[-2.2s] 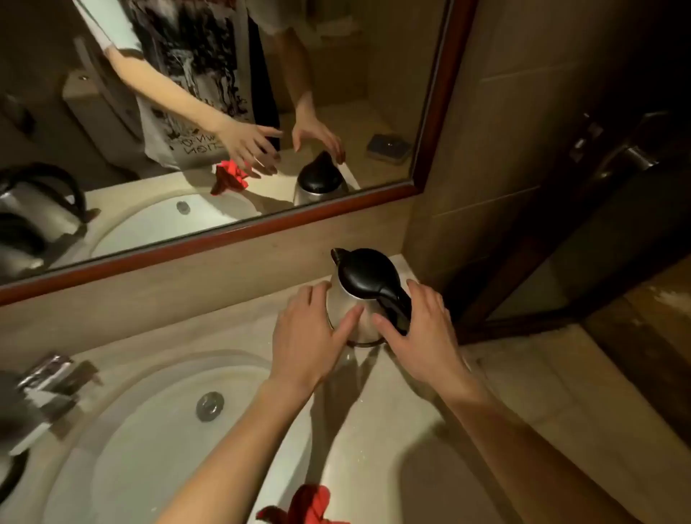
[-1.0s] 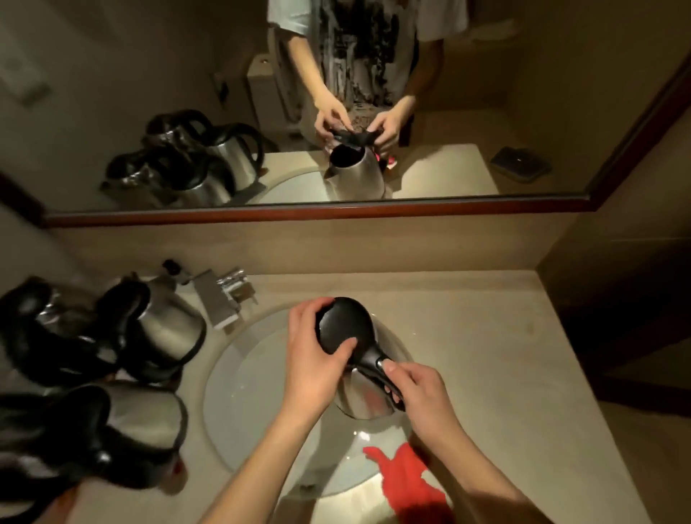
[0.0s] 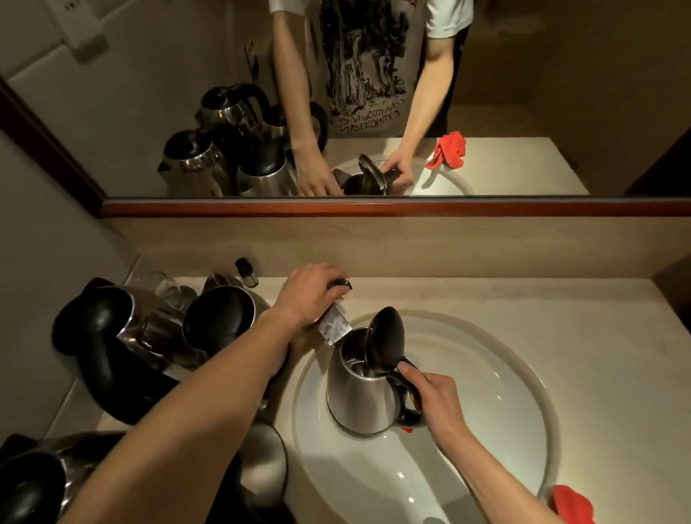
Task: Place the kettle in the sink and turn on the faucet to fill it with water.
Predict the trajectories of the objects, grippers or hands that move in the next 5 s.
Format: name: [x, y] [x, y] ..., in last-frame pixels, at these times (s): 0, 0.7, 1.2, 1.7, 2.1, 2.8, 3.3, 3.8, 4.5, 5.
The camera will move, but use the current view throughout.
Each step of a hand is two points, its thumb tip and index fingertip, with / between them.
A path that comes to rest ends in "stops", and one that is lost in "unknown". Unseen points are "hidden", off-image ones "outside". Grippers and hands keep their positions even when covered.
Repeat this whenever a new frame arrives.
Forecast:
left hand: [348, 285]/[346, 278] [355, 277]/[350, 272] stops
right hand: [398, 365]/[421, 401] [392, 364]/[411, 396] [389, 367]/[409, 397] [386, 364]/[405, 394] [383, 364]/[402, 393] [387, 363]/[402, 390] stops

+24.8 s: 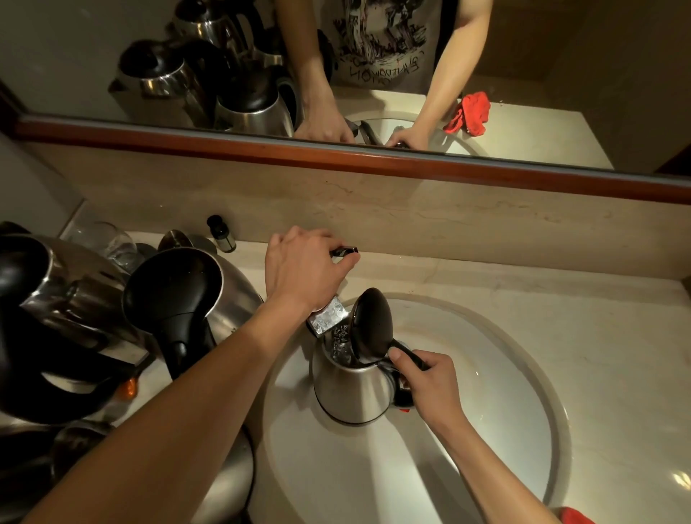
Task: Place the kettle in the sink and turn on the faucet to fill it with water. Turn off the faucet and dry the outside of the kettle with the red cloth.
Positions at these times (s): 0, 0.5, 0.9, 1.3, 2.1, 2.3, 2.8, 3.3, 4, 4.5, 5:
small steel kettle with black lid: [353, 371] [353, 372] [353, 372] [353, 371] [354, 368] [355, 367] [357, 367] [366, 374] [508, 410] outside outside
left hand: [357, 247]/[342, 245] [358, 247]/[342, 244] [358, 246]/[342, 244] [357, 247]/[342, 245] [356, 247]/[342, 246] [356, 247]/[342, 246] [357, 248]/[341, 244] [353, 255]/[341, 260] [570, 346]/[543, 249] outside outside
right hand: [387, 349]/[408, 383] [387, 350]/[407, 385] [388, 353]/[407, 387] [386, 350]/[409, 385] [386, 345]/[411, 380] [390, 343]/[409, 378] [393, 344]/[411, 379] [395, 353]/[425, 390] [541, 401]/[573, 425] outside outside

